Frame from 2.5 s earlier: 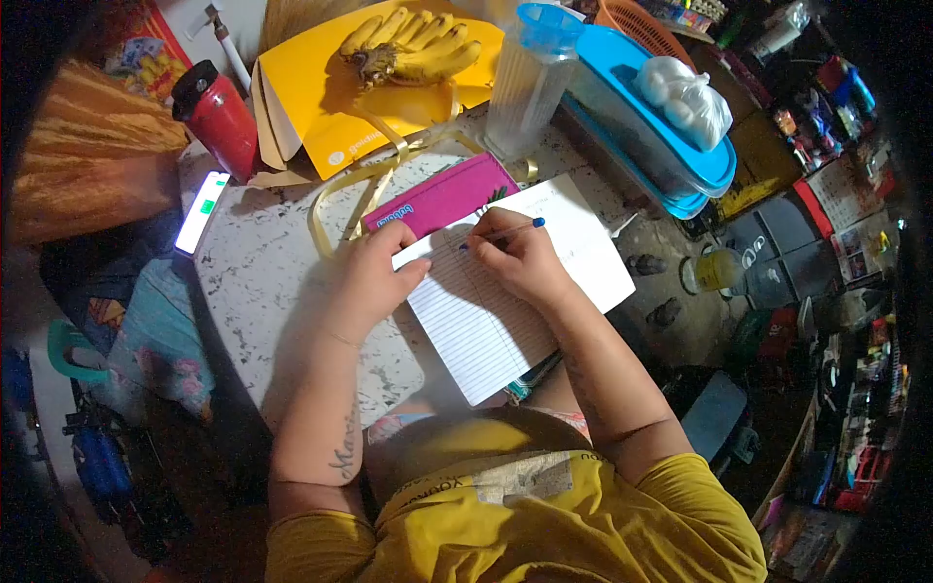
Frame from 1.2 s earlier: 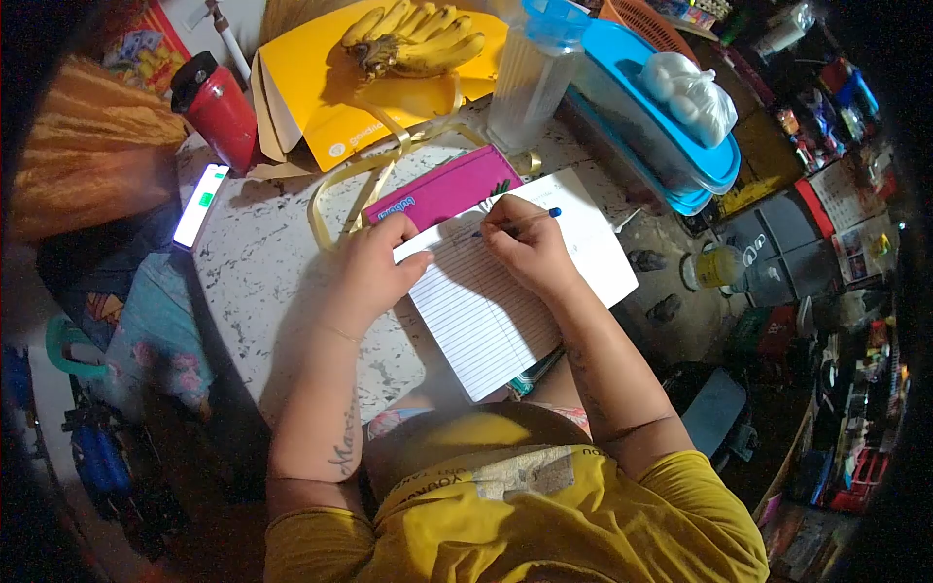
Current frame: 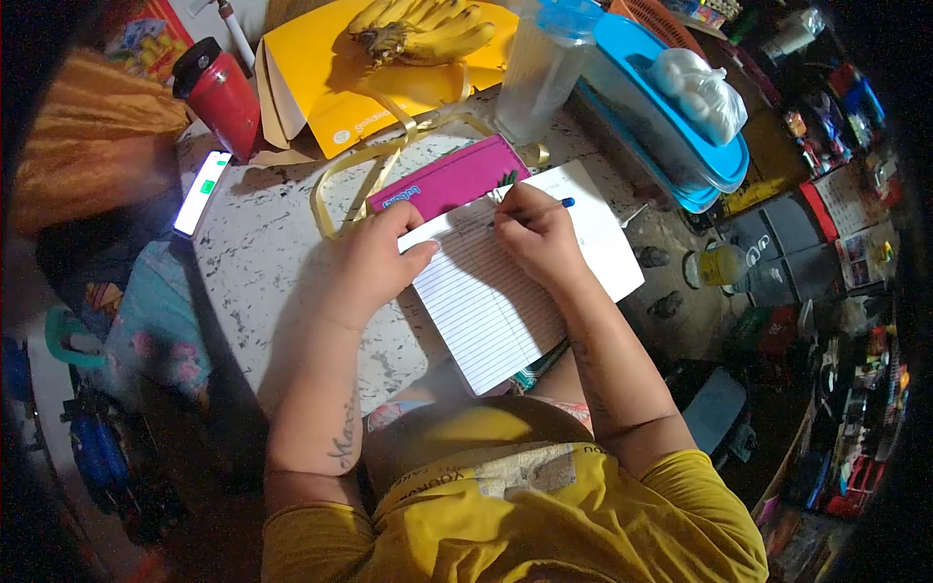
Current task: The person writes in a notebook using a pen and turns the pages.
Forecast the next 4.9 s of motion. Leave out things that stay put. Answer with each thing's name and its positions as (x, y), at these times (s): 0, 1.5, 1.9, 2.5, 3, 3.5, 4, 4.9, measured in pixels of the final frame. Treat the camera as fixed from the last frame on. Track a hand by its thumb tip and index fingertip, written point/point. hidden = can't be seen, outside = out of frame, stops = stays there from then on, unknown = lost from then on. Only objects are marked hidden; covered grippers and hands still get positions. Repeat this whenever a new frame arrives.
blue ballpoint pen: (531, 214) (585, 191) (600, 200) (550, 208) (524, 220) (521, 223) (524, 222) (530, 223)
right hand: (494, 218)/(499, 218) (595, 178)/(582, 164) (584, 180)/(577, 173) (509, 205)/(511, 208) (486, 225)/(494, 231) (482, 231)/(490, 233) (486, 227)/(497, 233) (493, 228)/(502, 232)

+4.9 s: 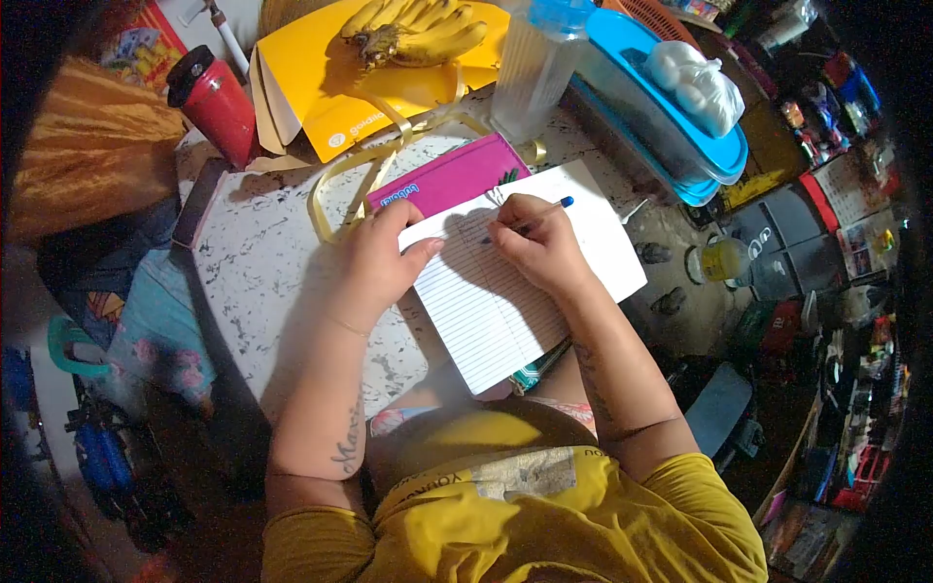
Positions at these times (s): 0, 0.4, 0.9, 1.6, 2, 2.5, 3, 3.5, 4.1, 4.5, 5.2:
blue ballpoint pen: (528, 222) (527, 221) (530, 217) (535, 215) (541, 213) (536, 215) (538, 211) (541, 212) (542, 208) (545, 208) (596, 194)
right hand: (491, 227)/(500, 231) (490, 225)/(500, 229) (494, 220)/(501, 224) (498, 218)/(506, 222) (501, 209)/(509, 218) (500, 214)/(509, 223) (502, 210)/(512, 220) (508, 214)/(513, 221) (509, 217)/(514, 217) (510, 213)/(516, 219) (599, 177)/(590, 173)

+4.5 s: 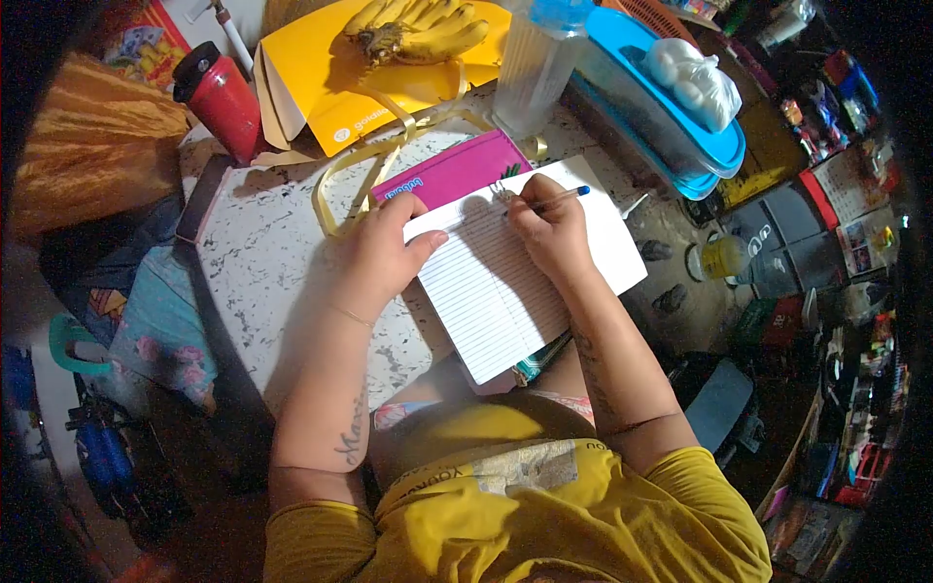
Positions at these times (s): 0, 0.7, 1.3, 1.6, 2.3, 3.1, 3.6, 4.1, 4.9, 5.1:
blue ballpoint pen: (547, 201) (596, 187) (558, 206) (552, 210) (551, 208) (550, 209) (548, 210) (547, 209) stops
right hand: (512, 206)/(518, 212) (599, 171)/(591, 166) (522, 196)/(527, 205) (514, 203)/(522, 213) (511, 203)/(523, 217) (508, 204)/(522, 216) (507, 206)/(523, 218) (509, 200)/(523, 215) (517, 204)/(529, 213) (518, 204)/(527, 212)

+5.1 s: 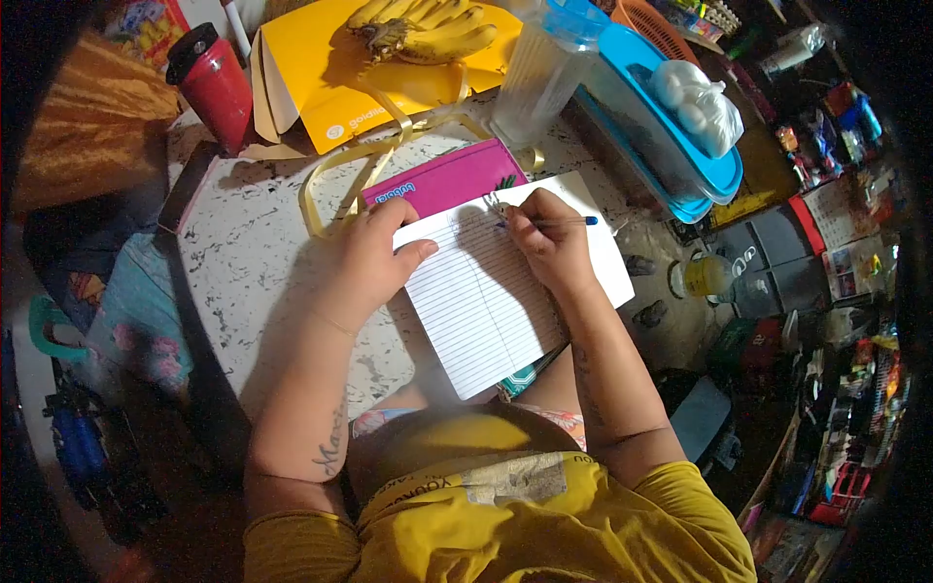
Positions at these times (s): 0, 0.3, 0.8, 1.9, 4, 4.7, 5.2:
blue ballpoint pen: (548, 222) (608, 202) (598, 208) (549, 230) (667, 313) (653, 312) (669, 331)
green-covered lined spiral notebook: (515, 280) (516, 283) (515, 283) (521, 273) (111, 527) (147, 353) (490, 296)
left hand: (424, 244)/(412, 228) (424, 246)/(412, 230) (423, 246)/(409, 227) (423, 255)/(422, 224) (93, 381)/(85, 389) (225, 295)/(278, 263) (458, 243)/(434, 203)
right hand: (512, 217)/(520, 226) (617, 183)/(600, 181) (597, 184)/(589, 181) (529, 204)/(540, 191) (675, 290)/(658, 284) (658, 290)/(649, 287) (670, 301)/(663, 298)

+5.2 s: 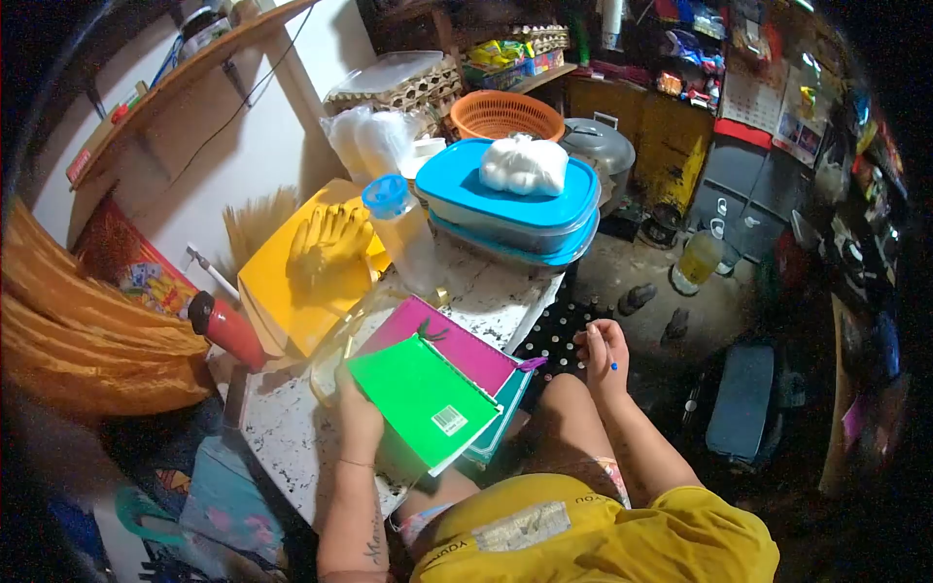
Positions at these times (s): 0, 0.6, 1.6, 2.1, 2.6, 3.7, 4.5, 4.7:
blue ballpoint pen: (606, 350) (596, 389) (429, 343) (424, 347) (433, 345) (435, 342) stops
green-covered lined spiral notebook: (423, 401) (462, 368) (444, 385) (446, 380) stops
left hand: (383, 378)/(364, 362) (476, 397)/(481, 367) (391, 389)/(367, 363) stops
right hand: (590, 328)/(586, 329) (577, 372)/(579, 357) (401, 349)/(417, 357) (402, 359)/(417, 363) (412, 358)/(426, 360) (413, 351)/(428, 354) stops

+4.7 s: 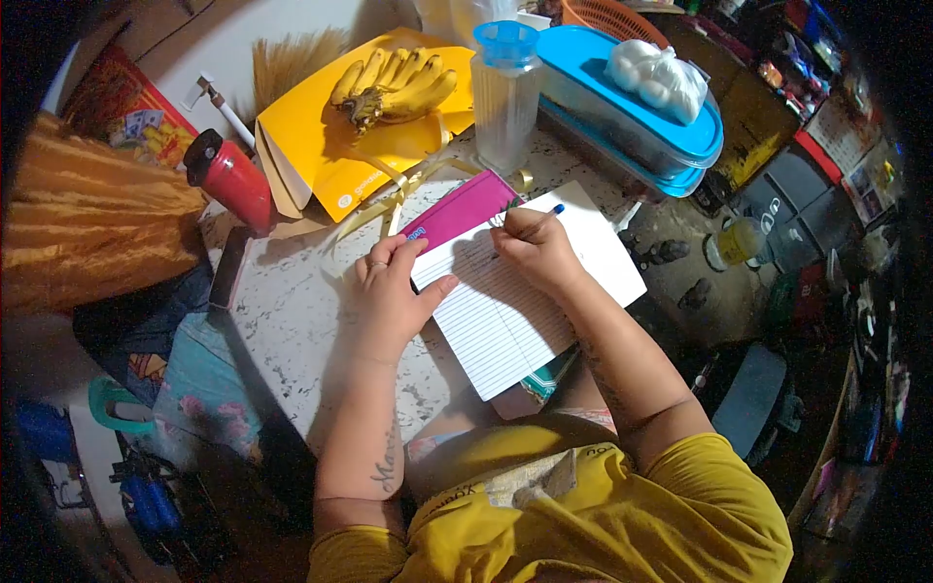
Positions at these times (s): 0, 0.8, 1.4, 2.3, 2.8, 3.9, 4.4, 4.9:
blue ballpoint pen: (531, 230) (529, 245) (522, 246) (522, 248) (528, 245) (532, 243) stops
right hand: (490, 237)/(505, 248) (486, 252)/(502, 259) (482, 255)/(504, 266) (488, 257)/(505, 265) (491, 255)/(510, 264) (499, 251)/(515, 257) stops

